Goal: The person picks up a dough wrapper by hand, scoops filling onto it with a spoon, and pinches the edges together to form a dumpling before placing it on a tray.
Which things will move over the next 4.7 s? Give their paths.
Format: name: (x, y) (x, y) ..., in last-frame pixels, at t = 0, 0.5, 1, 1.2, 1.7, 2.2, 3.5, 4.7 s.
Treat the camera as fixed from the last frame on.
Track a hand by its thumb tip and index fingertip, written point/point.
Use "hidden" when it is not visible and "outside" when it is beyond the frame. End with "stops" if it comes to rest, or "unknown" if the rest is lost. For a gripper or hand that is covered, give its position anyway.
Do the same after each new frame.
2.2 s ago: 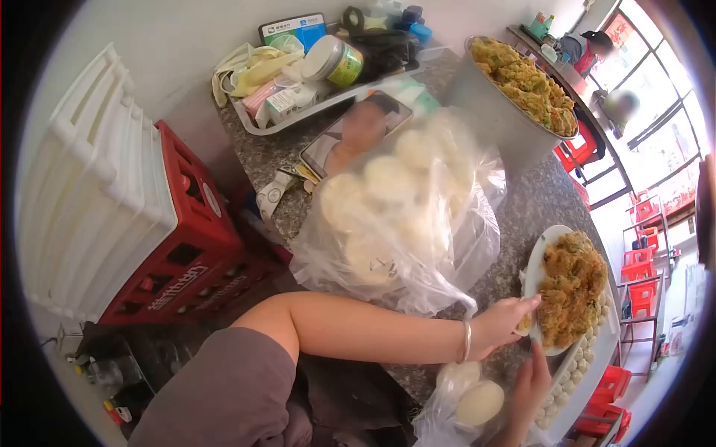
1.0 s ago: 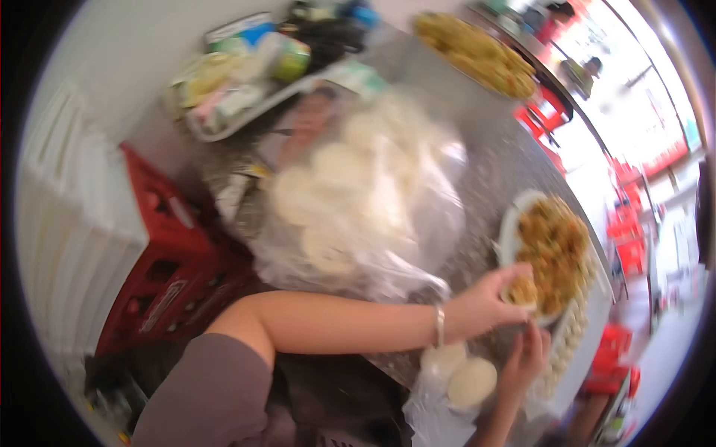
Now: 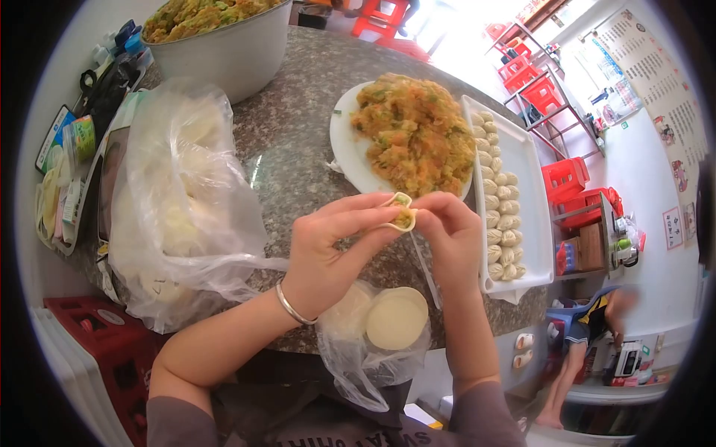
dumpling wrapper with vegetable filling: (401, 213) (398, 213) (389, 216) (399, 217) (389, 222) (401, 226) (397, 229) (393, 221)
left hand: (390, 235)/(397, 209) (387, 230)/(393, 211) (384, 228)/(380, 214) (388, 232)/(386, 215) (383, 231)/(376, 219) (388, 241)/(389, 227) (377, 227)/(385, 216) (386, 236)/(386, 212)

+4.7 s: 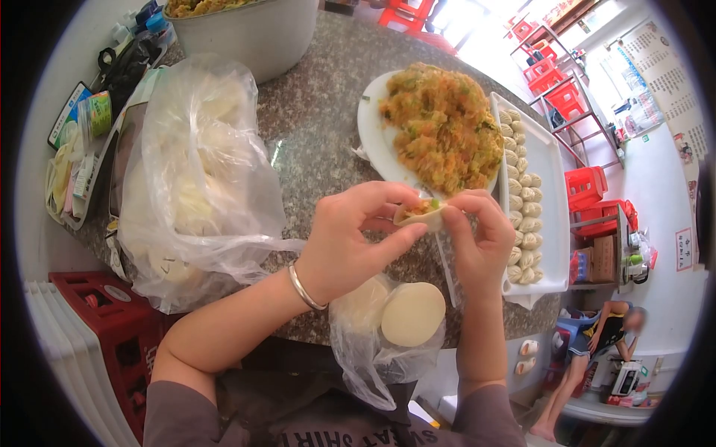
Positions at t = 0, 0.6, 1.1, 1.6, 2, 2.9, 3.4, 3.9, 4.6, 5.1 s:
dumpling wrapper with vegetable filling: (421, 213) (426, 223) (430, 225) (425, 224) (430, 231) (426, 232) (419, 235) (415, 229) (423, 222) (429, 234)
left hand: (412, 228)/(414, 203) (412, 230)/(418, 218) (411, 231)/(422, 216) (410, 225)/(413, 213) (414, 231)/(420, 220) (412, 225)/(416, 214) (408, 225)/(413, 214) (408, 217)/(415, 209) (405, 207)/(423, 199) (407, 207)/(424, 199)
right hand: (445, 208)/(449, 206) (437, 216)/(443, 214) (441, 217)/(443, 213) (435, 217)/(437, 215) (434, 220)/(439, 216) (430, 221)/(435, 216) (426, 221)/(430, 217) (423, 215)/(429, 213) (442, 205)/(442, 204) (436, 227)/(446, 195)

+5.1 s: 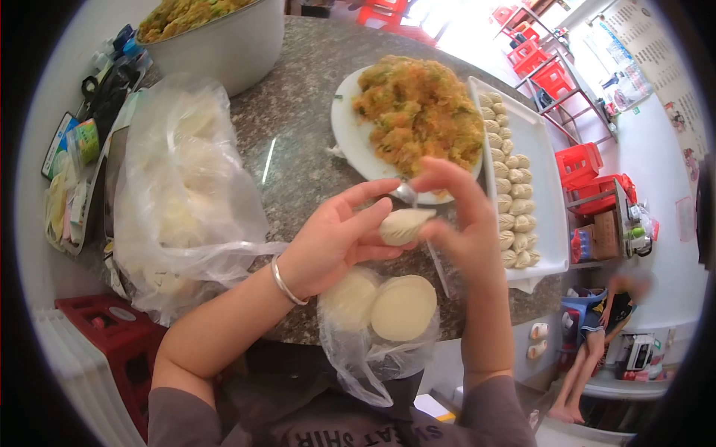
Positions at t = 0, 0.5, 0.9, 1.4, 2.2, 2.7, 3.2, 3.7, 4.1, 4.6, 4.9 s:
dumpling wrapper with vegetable filling: (405, 226) (483, 178) (520, 149) stops
round dumpling wrapper: (403, 308) (403, 308) (405, 310) (416, 267) (386, 223) (387, 208) (380, 204) (375, 200) (373, 201) (370, 203) (360, 199)
metal spoon: (433, 247) (433, 247) (433, 247) (433, 247) (431, 208) (412, 224) (420, 211) (421, 211) (415, 210) (406, 219) (405, 218)
left hand: (381, 201)/(400, 190) (412, 259)/(418, 229) (412, 302)/(417, 291) (409, 253)/(405, 242) (370, 206)/(393, 209) (363, 186)/(394, 189) (356, 179)/(388, 180) (351, 178)/(384, 177) (350, 174)/(383, 174) (347, 173)/(380, 173) (335, 167)/(370, 173)
right hand: (412, 218)/(420, 184) (466, 193)/(470, 161) (518, 146)/(516, 141) (492, 194)/(492, 177) (450, 240)/(446, 217) (436, 254)/(429, 230) (440, 242)/(434, 219) (438, 247)/(432, 221) (436, 242)/(428, 218) (431, 253)/(422, 228) (430, 256)/(420, 228)

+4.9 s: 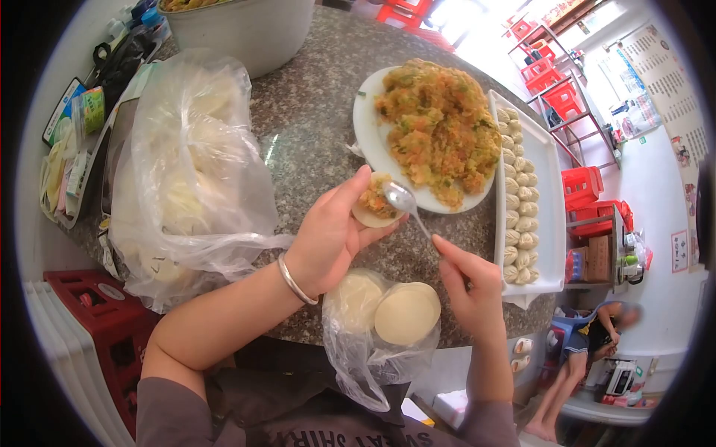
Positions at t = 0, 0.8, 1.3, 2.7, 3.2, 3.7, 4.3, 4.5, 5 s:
round dumpling wrapper: (377, 201) (399, 193) (423, 198) (426, 218) (408, 217) (419, 224) (424, 231) (413, 226) (421, 230)
metal spoon: (422, 226) (444, 201) (449, 217) stops
left hand: (358, 166)/(390, 176) (407, 214)/(402, 172) (408, 224)/(416, 187) (411, 233)/(416, 214) (409, 226)/(403, 215) (410, 231)/(412, 218) (410, 242)/(414, 225) (410, 228)/(403, 208) (407, 238)/(409, 224)
right hand: (440, 266)/(434, 237) (457, 228)/(456, 212) (438, 211)/(438, 195) (438, 219)/(441, 215) (427, 224)/(434, 219) stops

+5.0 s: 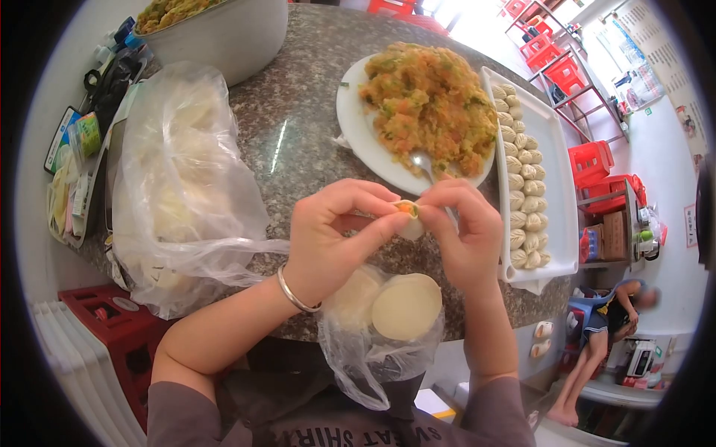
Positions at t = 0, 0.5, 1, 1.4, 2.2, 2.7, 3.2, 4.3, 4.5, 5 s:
round dumpling wrapper: (409, 219) (412, 221) (409, 225) (408, 227) (399, 228) (403, 225) (405, 214) (550, 129) (530, 126) (533, 130)
left hand: (395, 228)/(396, 213) (395, 228)/(404, 211) (396, 224)/(403, 208) (396, 227)/(404, 217) (391, 216)/(393, 205) (395, 216)/(402, 207) (397, 214)/(412, 197) (414, 308)/(426, 290) (411, 307)/(428, 290) (410, 308)/(422, 296)
right hand: (419, 212)/(425, 207) (421, 210)/(425, 209) (417, 210)/(422, 207) (414, 214)/(419, 209) (411, 213)/(412, 211) (413, 210)/(417, 212) (427, 199)/(427, 205) (538, 124)/(542, 117) (524, 128)/(522, 121) (543, 133)/(538, 121)

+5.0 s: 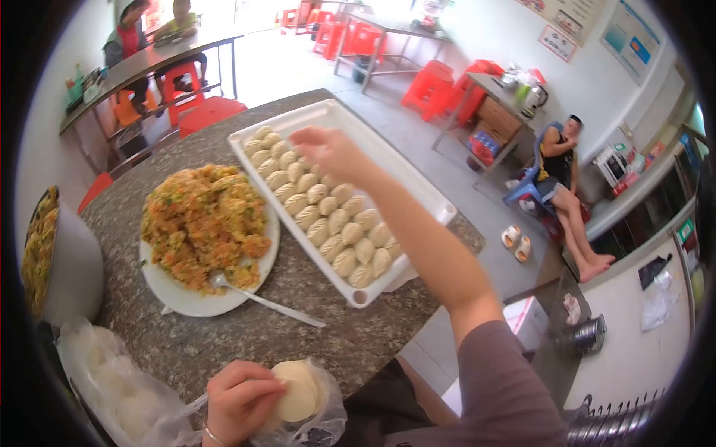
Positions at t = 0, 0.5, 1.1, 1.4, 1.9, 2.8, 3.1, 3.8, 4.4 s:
round dumpling wrapper: (293, 390) (274, 394) (209, 344) (213, 346) (205, 348) (224, 345) (231, 346) (222, 335) (209, 333)
metal spoon: (266, 303) (260, 298) (245, 295) (239, 291) (244, 294) (239, 291) (242, 302) (242, 309) (251, 302)
left hand: (281, 397)/(281, 384) (248, 384)/(246, 378) (199, 352)/(206, 332) (193, 347)/(210, 329) (188, 351)/(202, 332) (201, 349)/(225, 333) (195, 353)/(217, 341) (181, 342)/(216, 328) (172, 336)/(196, 317)
right hand: (298, 150)/(291, 142) (291, 325)/(274, 298) (287, 331)/(269, 300) (274, 313)/(260, 293) (278, 319)/(259, 292) (280, 317)/(258, 288) (281, 321)/(261, 302) (278, 330)/(261, 309) (268, 337)/(247, 321)

